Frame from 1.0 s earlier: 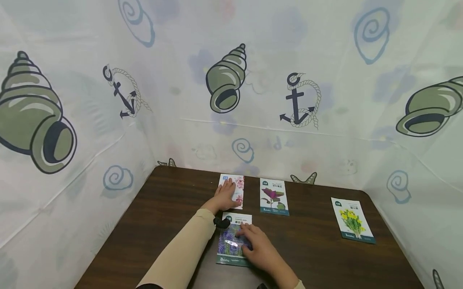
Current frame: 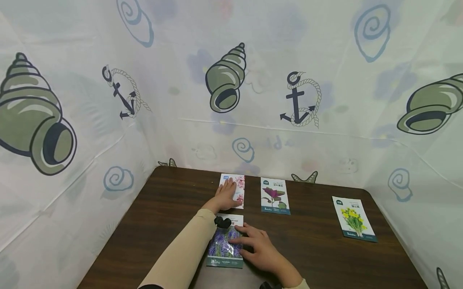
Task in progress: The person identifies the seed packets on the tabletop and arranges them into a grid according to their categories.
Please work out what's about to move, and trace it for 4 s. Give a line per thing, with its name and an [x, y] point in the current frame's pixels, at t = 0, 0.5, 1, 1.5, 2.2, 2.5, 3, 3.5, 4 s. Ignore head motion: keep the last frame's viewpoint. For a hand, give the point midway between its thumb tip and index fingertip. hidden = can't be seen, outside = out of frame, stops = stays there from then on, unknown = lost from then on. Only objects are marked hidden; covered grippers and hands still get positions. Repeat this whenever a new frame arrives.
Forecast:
right hand: [228, 246] [228, 248] [235, 238] [256, 225] [286, 220] [302, 218] [318, 221] [334, 219] [338, 217]

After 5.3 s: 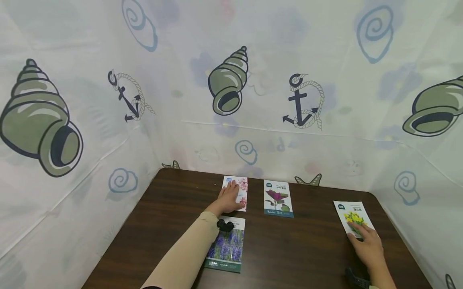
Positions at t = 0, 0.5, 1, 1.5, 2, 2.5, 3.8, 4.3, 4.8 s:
yellow flower seed packet: [356, 223] [355, 223] [353, 223] [353, 225] [354, 225] [353, 226] [345, 228] [343, 228] [339, 231]
right hand: [343, 227] [341, 227] [340, 226] [340, 227] [339, 228] [338, 227] [328, 229] [326, 231] [323, 233]

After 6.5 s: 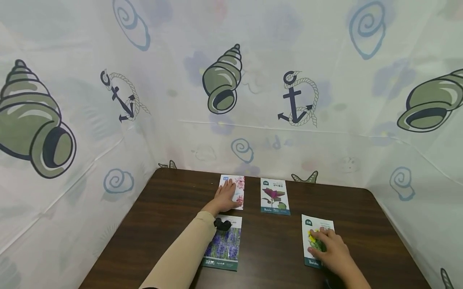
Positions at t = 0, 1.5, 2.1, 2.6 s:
yellow flower seed packet: [320, 242] [303, 246] [292, 250] [281, 254]
right hand: [302, 239] [287, 244] [277, 248] [267, 253]

